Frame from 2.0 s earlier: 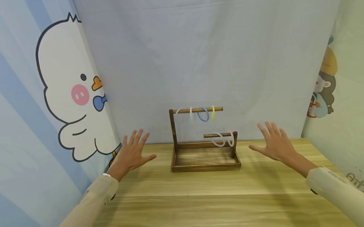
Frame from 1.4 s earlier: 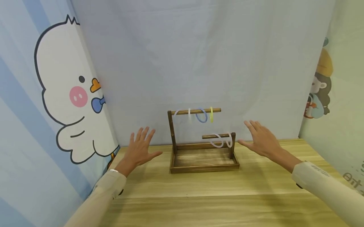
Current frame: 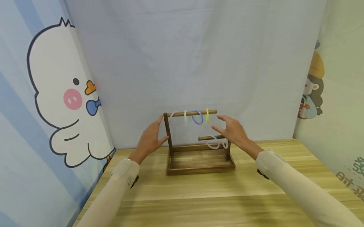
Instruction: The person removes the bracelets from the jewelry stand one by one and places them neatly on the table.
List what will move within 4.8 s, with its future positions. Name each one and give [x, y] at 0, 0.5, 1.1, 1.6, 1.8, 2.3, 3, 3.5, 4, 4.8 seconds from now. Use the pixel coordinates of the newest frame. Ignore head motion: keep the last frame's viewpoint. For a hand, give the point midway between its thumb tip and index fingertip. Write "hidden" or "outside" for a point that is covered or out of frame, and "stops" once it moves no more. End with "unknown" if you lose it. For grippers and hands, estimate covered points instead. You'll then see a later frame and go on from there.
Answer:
yellow bracelet: [207, 117] [207, 117] [207, 117] [207, 116] [207, 116] [207, 117] [216, 115] [223, 116] [223, 121] [207, 131]
right hand: [210, 121] [205, 119] [203, 120] [204, 119] [205, 118] [207, 116] [216, 115] [224, 115] [224, 119] [208, 129]

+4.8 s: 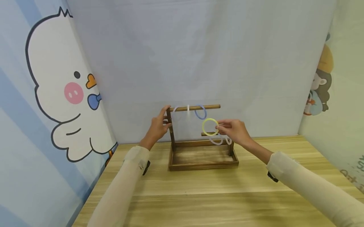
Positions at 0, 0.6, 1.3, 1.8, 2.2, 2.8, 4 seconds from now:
yellow bracelet: [210, 127] [198, 138] [190, 160] [185, 167] [180, 173] [179, 176] [177, 178]
right hand: [212, 125] [201, 135] [192, 154] [188, 161] [184, 166] stops

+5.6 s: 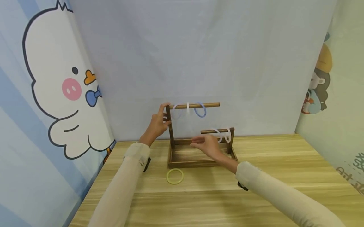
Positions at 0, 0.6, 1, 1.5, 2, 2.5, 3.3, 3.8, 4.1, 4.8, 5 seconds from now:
blue bracelet: [200, 110] [200, 110] [200, 110] [200, 110] [200, 110] [200, 110] [200, 110] [199, 110] [199, 111] [209, 111] [210, 111]
right hand: [189, 141] [193, 131] [197, 125] [199, 121] [202, 118] [202, 116] [200, 112] [200, 112] [200, 112] [208, 112] [211, 111]

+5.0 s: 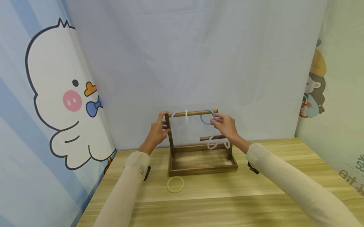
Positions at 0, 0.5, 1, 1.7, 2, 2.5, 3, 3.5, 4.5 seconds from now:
blue bracelet: [208, 117] [213, 116] [217, 116] [221, 119] [218, 123] [210, 126] [202, 134] [195, 146] [195, 167]
right hand: [208, 117] [213, 117] [217, 116] [221, 120] [219, 122] [211, 125] [205, 133] [198, 144] [198, 162]

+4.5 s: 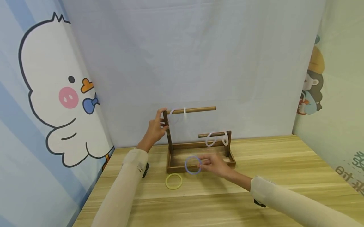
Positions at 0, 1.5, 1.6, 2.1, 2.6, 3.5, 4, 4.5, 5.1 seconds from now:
blue bracelet: [193, 165] [191, 178] stops
right hand: [196, 159] [195, 170] [195, 170] [195, 171] [195, 170] [191, 153] [188, 138] [187, 131] [185, 123]

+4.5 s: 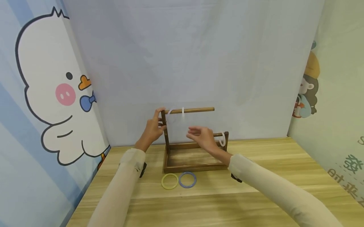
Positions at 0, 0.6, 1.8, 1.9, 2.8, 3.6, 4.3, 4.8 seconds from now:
white bracelet: [183, 114] [183, 114] [184, 114] [183, 115] [185, 116] [195, 115] [205, 115] [211, 115]
right hand: [185, 131] [183, 123] [182, 116] [183, 116] [187, 115] [197, 115] [206, 115] [212, 114]

